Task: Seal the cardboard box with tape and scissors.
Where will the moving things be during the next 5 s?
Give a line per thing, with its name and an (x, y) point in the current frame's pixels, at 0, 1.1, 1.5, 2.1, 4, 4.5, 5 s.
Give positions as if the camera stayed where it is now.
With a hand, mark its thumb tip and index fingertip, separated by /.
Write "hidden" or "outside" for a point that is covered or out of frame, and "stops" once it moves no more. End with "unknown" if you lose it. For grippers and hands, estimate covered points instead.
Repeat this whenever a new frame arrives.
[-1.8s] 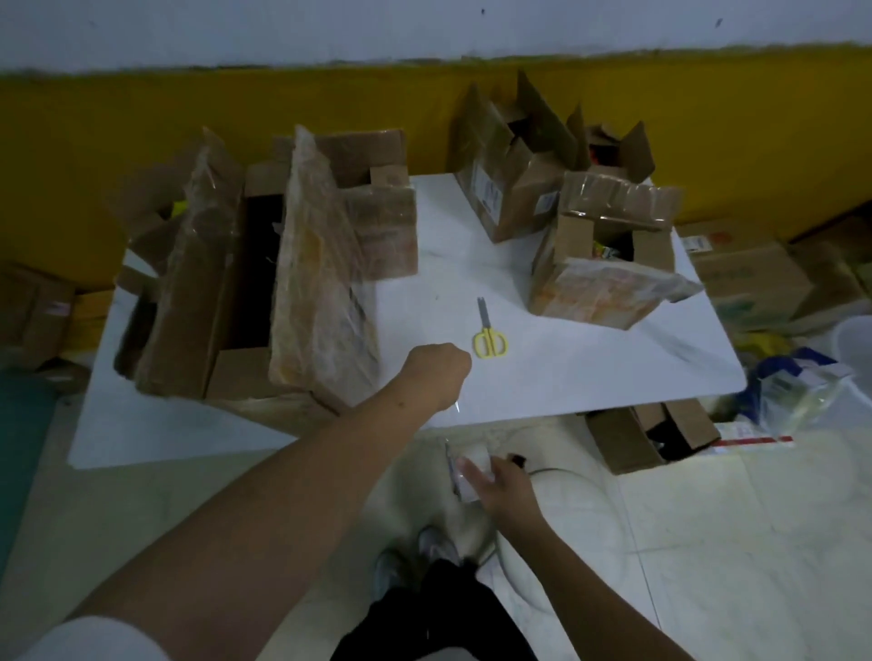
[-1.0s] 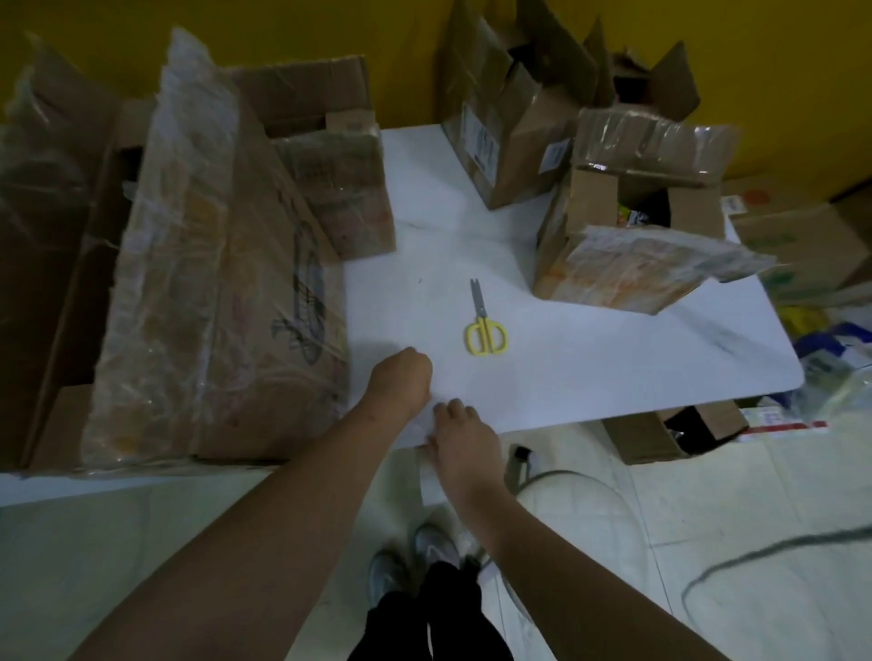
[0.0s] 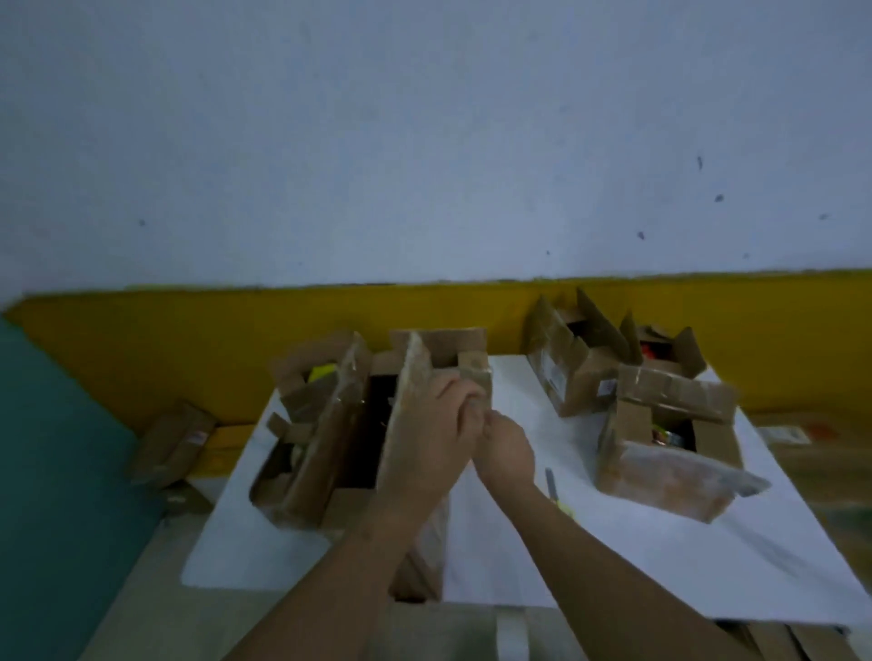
large narrow cardboard box with fan print: (386, 457) (392, 513) (394, 508) (392, 519) (423, 462) (421, 469) (417, 482)
left hand: (469, 393)/(483, 390) (338, 421)/(338, 436) (358, 434)/(341, 439) (381, 437)/(360, 411) (408, 456)/(405, 459) (388, 478)/(375, 399) (410, 487)/(391, 412)
right hand: (468, 417)/(469, 427) (431, 487)/(435, 451) (424, 472)/(438, 449) (385, 471)/(400, 428) (402, 423)/(403, 395) (419, 477)/(408, 403) (413, 470)/(419, 402)

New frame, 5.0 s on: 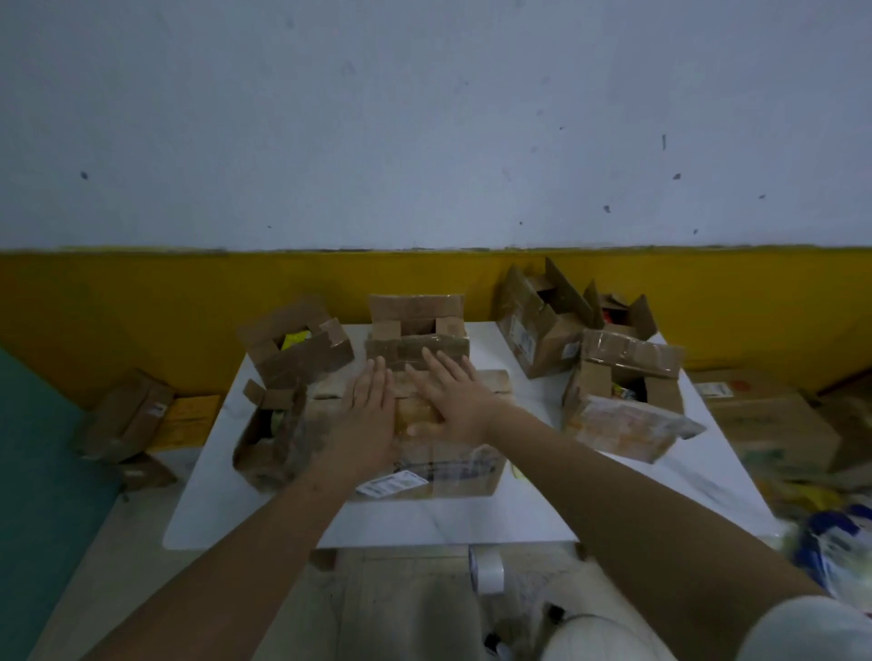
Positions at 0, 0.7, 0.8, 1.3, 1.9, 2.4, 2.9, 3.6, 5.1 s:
large narrow cardboard box with fan print: (411, 436) (432, 429) (432, 429) (432, 429) (432, 429) (432, 429) (432, 429) (412, 429) (394, 426)
roll of clear tape: (486, 570) (487, 565) (486, 570) (478, 548) (478, 400) (469, 385) (466, 393) (451, 385) (310, 444)
left hand: (402, 442)/(381, 374) (474, 550)/(463, 561) (488, 542)/(468, 550) (494, 506)/(492, 520) (515, 360)/(511, 351) (500, 362)/(485, 359) (500, 356)/(470, 367) (481, 359)/(449, 368) (324, 416)/(323, 416)
right hand: (407, 426)/(409, 364) (498, 561)/(499, 563) (493, 560)/(492, 565) (488, 507)/(484, 522) (543, 359)/(532, 368) (520, 373)/(516, 389) (511, 403)/(512, 418) (496, 372)/(496, 372) (402, 363)/(449, 332)

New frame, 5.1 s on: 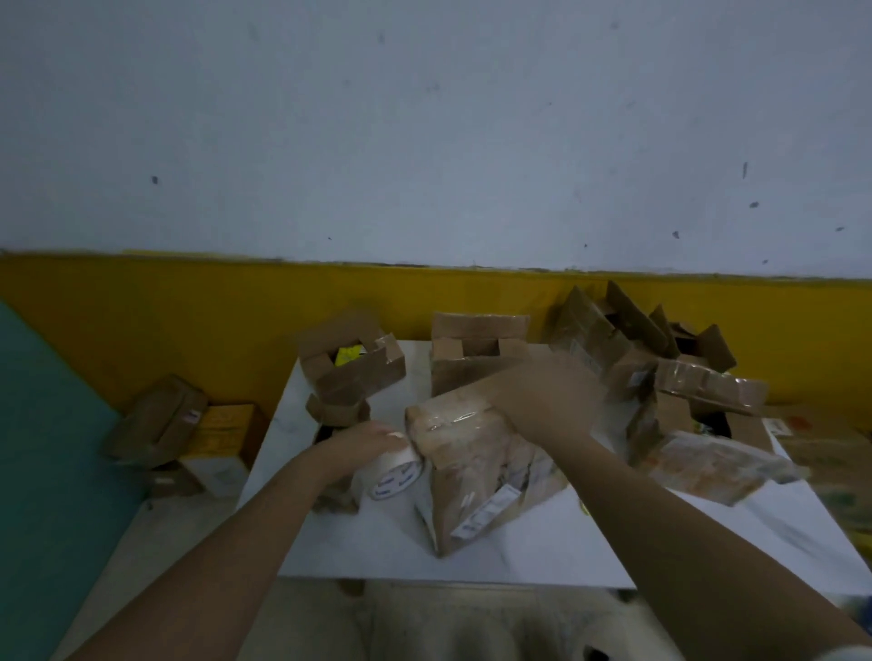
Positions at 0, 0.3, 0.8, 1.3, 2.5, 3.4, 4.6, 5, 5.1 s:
large narrow cardboard box with fan print: (490, 457) (509, 446) (555, 414) (561, 394) (577, 401) stops
roll of clear tape: (392, 470) (418, 496) (501, 494) (544, 470) (615, 485) (616, 520) (515, 566) (478, 564) (475, 564)
yellow-handled scissors: (595, 492) (595, 492) (595, 492) hidden (607, 490) (595, 497) (529, 546) (461, 501) (461, 501)
left hand: (411, 440)/(403, 440) (435, 454)/(423, 474) (498, 449)/(493, 471) (531, 441)/(514, 437) (594, 476)/(573, 464) (578, 472)/(579, 479) (504, 529)/(505, 538) (465, 539)/(467, 535) (465, 539)/(467, 536)
right hand: (492, 388)/(537, 357) (512, 393)/(545, 362) (490, 439)/(531, 391) (530, 428)/(544, 379) (605, 502)/(602, 510) (624, 506)/(613, 511) (545, 552)/(563, 554) (475, 521)/(473, 520) (460, 532)/(460, 535)

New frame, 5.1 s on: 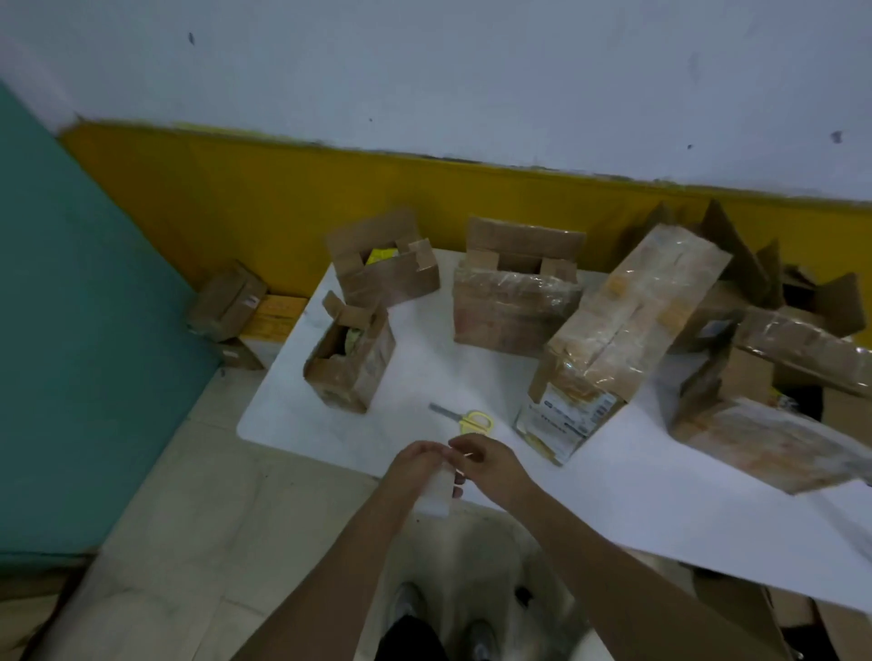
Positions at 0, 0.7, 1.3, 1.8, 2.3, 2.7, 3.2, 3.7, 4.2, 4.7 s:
large narrow cardboard box with fan print: (620, 341) (620, 341) (620, 341) (620, 341) (620, 341) (612, 326) (607, 336) (617, 355) (607, 342) (586, 344)
roll of clear tape: (436, 489) (423, 514) (422, 504) (424, 504) (425, 504) hidden hidden hidden hidden hidden
left hand: (445, 461)/(449, 458) (425, 476)/(402, 459) (427, 476)/(398, 482) (429, 520)/(433, 480) (492, 334)/(498, 330) (586, 320)/(563, 294) (595, 364)/(573, 343) (623, 324)/(593, 308) (637, 276)/(605, 270) (652, 219)/(614, 197)
right hand: (445, 453)/(448, 455) (444, 453)/(444, 461) (434, 459)/(449, 454) (454, 459)/(461, 439) (525, 380)/(523, 369) (560, 374)/(576, 357) (612, 332)/(625, 303) (624, 333)/(686, 330) (652, 265)/(654, 293) (656, 215)/(663, 256)

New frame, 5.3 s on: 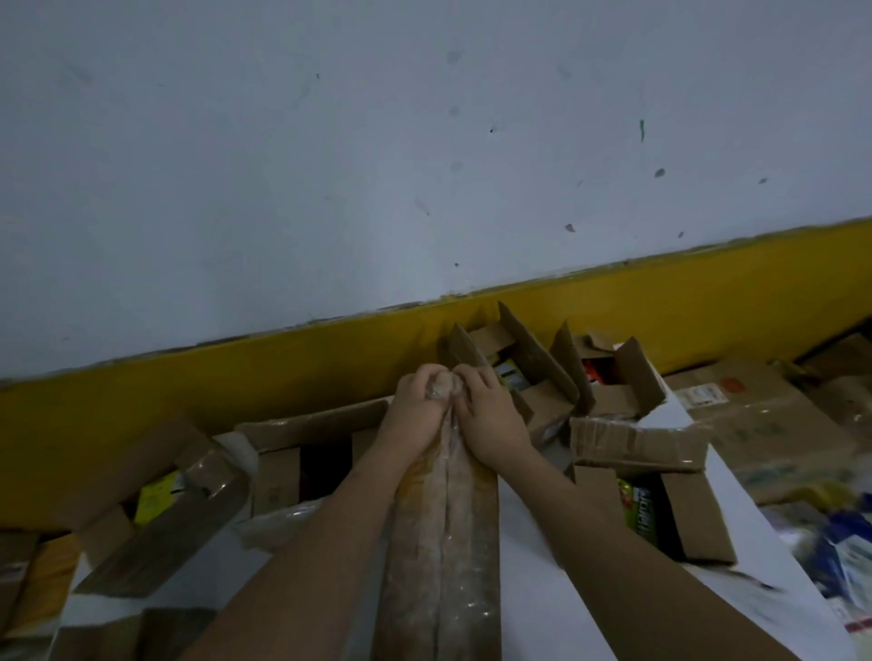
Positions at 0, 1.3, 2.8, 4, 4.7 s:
large narrow cardboard box with fan print: (441, 532) (451, 543) (449, 634) (471, 589) (471, 589)
left hand: (451, 384)/(453, 368) (440, 581)/(418, 555) outside/(424, 615) outside outside
right hand: (456, 387)/(452, 370) (435, 576)/(461, 549) outside/(462, 646) outside outside

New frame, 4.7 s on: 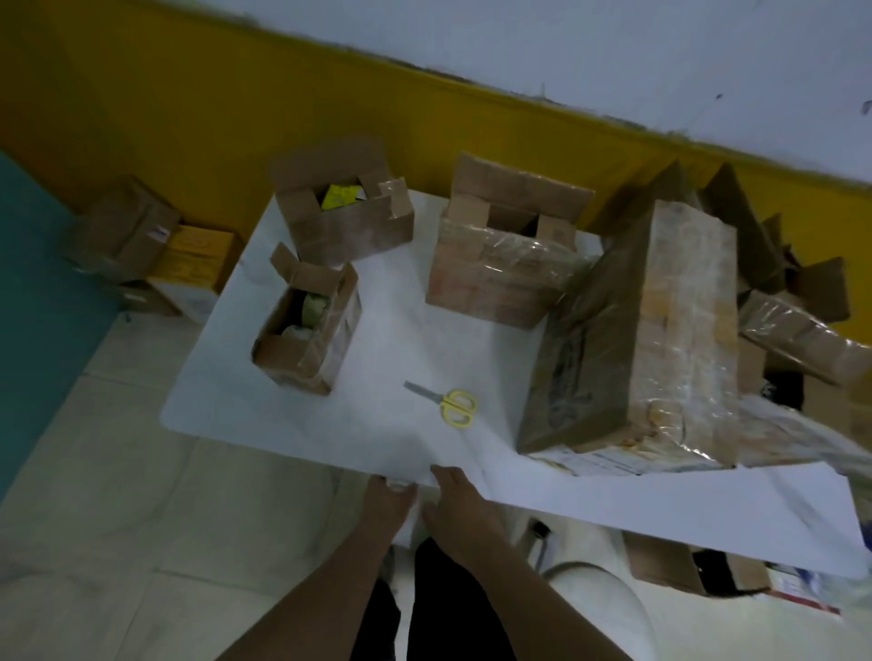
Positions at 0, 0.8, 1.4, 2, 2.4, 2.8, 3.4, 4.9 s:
large narrow cardboard box with fan print: (640, 348) (640, 348) (640, 348) (640, 348) (686, 370) (714, 376) (687, 384) outside
roll of clear tape: (403, 518) (518, 365) (659, 346) (575, 347) (621, 376) (697, 398) (586, 394) (671, 207)
left hand: (418, 489)/(404, 483) (534, 327)/(544, 323) (708, 337)/(642, 336) (620, 344)/(569, 321) (677, 364)/(619, 344) (731, 365)/(705, 386) (640, 389)/(585, 370) (721, 131)/(653, 137)
right hand: (426, 500)/(433, 463) (567, 295)/(549, 319) (810, 366)/(791, 373) (721, 399)/(701, 408) (760, 348)/(741, 366) (757, 378)/(827, 371) (747, 399)/(814, 379) outside

